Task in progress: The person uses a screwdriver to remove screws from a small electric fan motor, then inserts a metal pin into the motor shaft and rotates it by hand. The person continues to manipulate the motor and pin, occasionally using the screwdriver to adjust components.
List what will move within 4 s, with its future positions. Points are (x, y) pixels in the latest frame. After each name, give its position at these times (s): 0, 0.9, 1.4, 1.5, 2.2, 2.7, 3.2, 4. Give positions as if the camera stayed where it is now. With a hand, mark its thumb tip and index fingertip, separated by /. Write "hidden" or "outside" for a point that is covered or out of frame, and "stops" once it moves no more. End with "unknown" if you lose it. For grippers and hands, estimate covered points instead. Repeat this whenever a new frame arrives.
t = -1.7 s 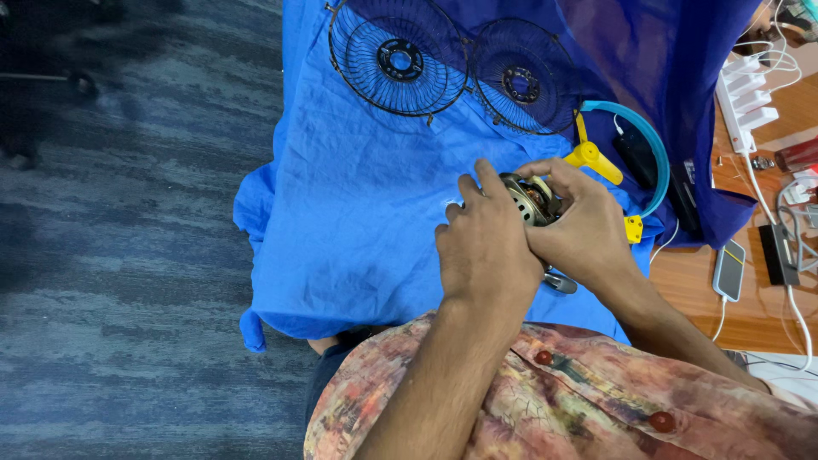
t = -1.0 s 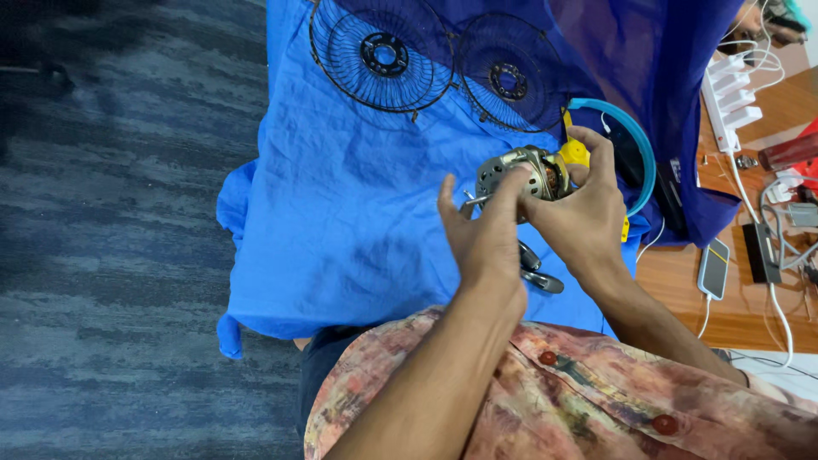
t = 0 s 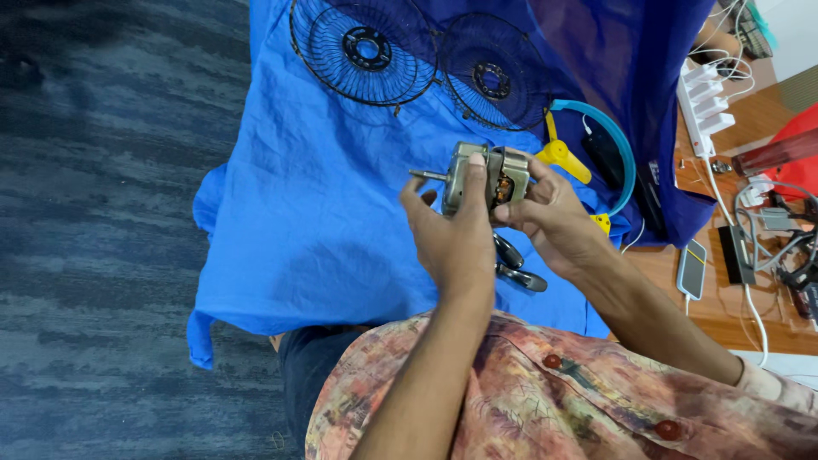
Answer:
metal fan motor: (487, 180) (460, 186) (433, 199) (420, 204) (401, 199) (405, 202) (403, 199) (395, 194)
black-handled flathead screwdriver: (504, 247) (504, 247) (504, 247) (504, 247) (515, 203) (518, 228) (505, 232) (490, 238)
left hand: (477, 161)/(424, 177) (499, 201)/(433, 176) (459, 200)/(413, 187) (447, 200)/(401, 189) (428, 206)/(383, 184) (428, 212)/(392, 183) (420, 209)/(394, 181) (407, 204)/(383, 176)
right hand: (500, 212)/(495, 156) (465, 224)/(512, 146) (503, 208)/(481, 175) (477, 224)/(487, 199) (520, 215)/(509, 202) (520, 236)/(514, 212) (526, 243)/(517, 237) (512, 239)/(511, 247)

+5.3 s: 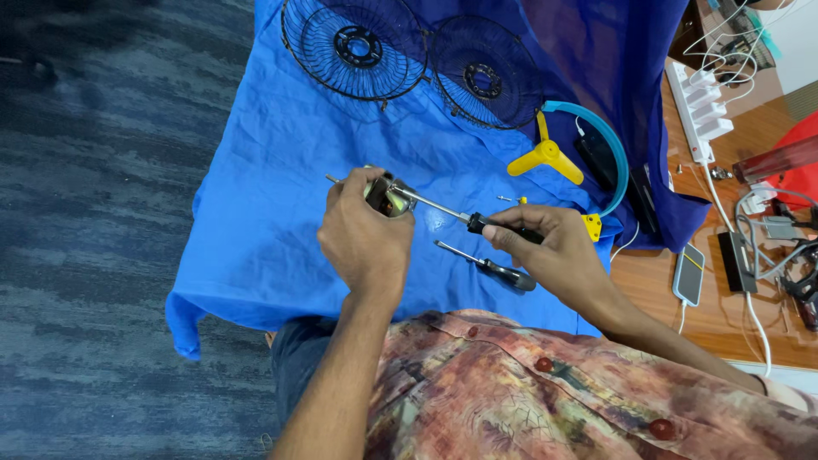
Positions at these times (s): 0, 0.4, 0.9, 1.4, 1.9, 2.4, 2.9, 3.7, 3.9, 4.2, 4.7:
metal fan motor: (389, 195) (367, 182) (389, 197) (410, 212) (455, 191) (434, 211) (429, 203) (406, 211) stops
small metal screw: (505, 198) (505, 198) (505, 198) (505, 198) (505, 198) (505, 198) (505, 198) (505, 198) (505, 198) (504, 191) (474, 188)
left hand: (396, 196)/(377, 173) (403, 184)/(382, 154) (404, 213)/(360, 196) (424, 222)/(382, 190) (446, 234)/(414, 191) (426, 227)/(411, 206) (416, 218)/(405, 210) (389, 219)/(385, 226) (369, 219)/(382, 235) (385, 216)/(393, 238) (494, 215)/(480, 200)
right hand: (490, 236)/(487, 231) (493, 222)/(489, 241) (482, 223)/(482, 210) (479, 232)/(483, 216) (462, 187)/(430, 199) (422, 235)/(452, 198) (417, 239)/(446, 208) (511, 204)/(511, 203) (513, 202)/(518, 191) (511, 199)/(512, 194) (499, 215)/(492, 211)

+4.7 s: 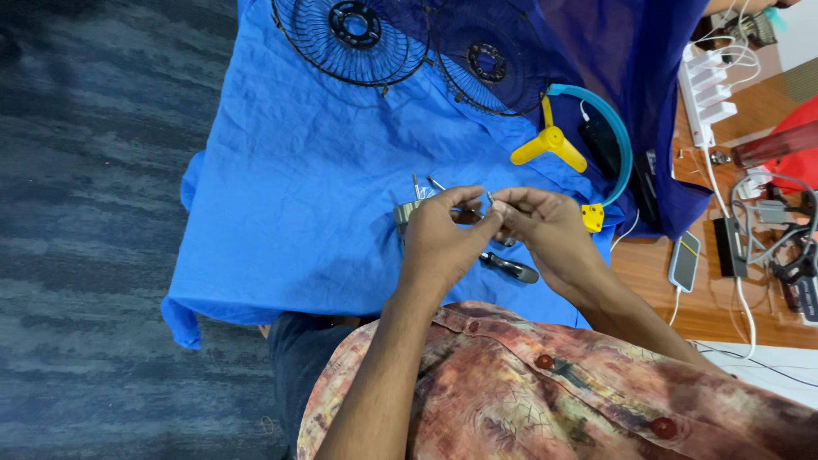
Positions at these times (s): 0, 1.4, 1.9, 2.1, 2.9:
small metal screw: (491, 199) (527, 198) (516, 213) stops
left hand: (497, 210)/(483, 194) (506, 199)/(502, 191) (500, 212)/(499, 202) (497, 209)/(493, 200) (502, 207)/(501, 194)
right hand: (501, 209)/(494, 204) (526, 196)/(509, 199) (517, 189)/(497, 209) (519, 195)/(505, 203) (519, 197)/(506, 203)

